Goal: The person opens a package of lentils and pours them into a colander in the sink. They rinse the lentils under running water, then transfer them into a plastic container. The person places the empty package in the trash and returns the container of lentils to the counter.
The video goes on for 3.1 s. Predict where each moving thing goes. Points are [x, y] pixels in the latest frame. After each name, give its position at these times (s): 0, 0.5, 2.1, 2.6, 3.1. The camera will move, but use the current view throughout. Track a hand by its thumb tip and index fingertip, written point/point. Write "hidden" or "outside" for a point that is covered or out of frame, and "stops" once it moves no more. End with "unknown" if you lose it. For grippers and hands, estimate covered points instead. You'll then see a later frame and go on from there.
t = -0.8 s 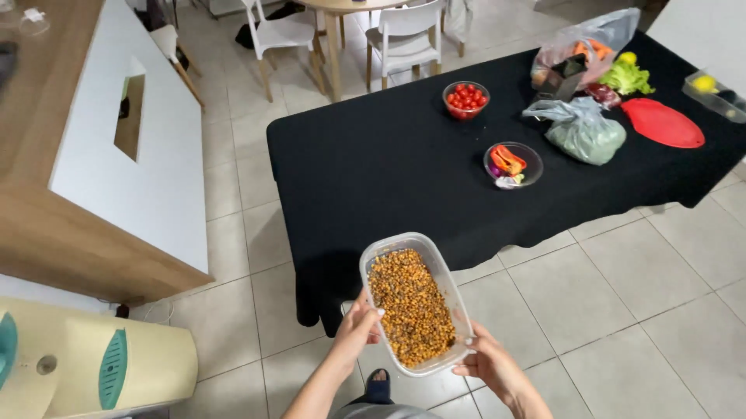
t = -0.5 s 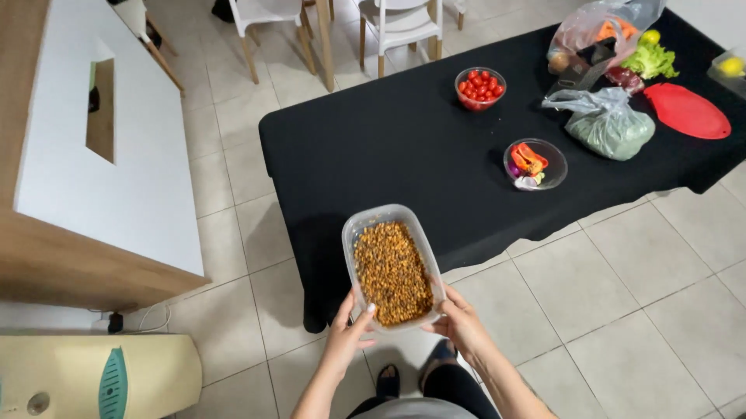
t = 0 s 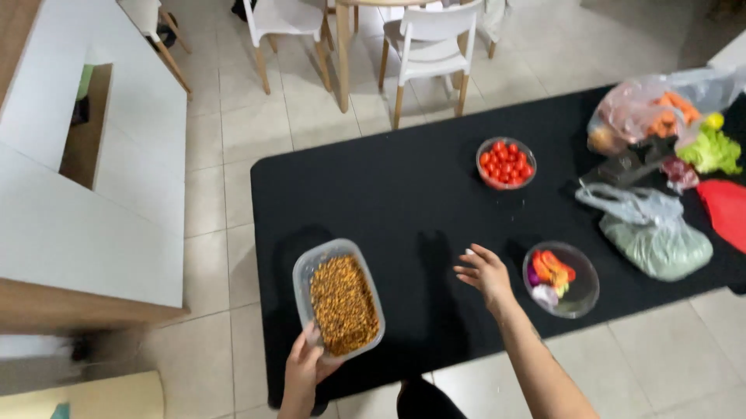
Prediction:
plastic container of lentils: [339, 300] [310, 184] [284, 203] hidden hidden
clear bowl of cherry tomatoes: [506, 164] [502, 155] [342, 175] hidden hidden
left hand: [321, 345]/[312, 322] [306, 222]/[295, 214] unknown
right hand: [468, 253]/[471, 247] [508, 182]/[520, 159] unknown

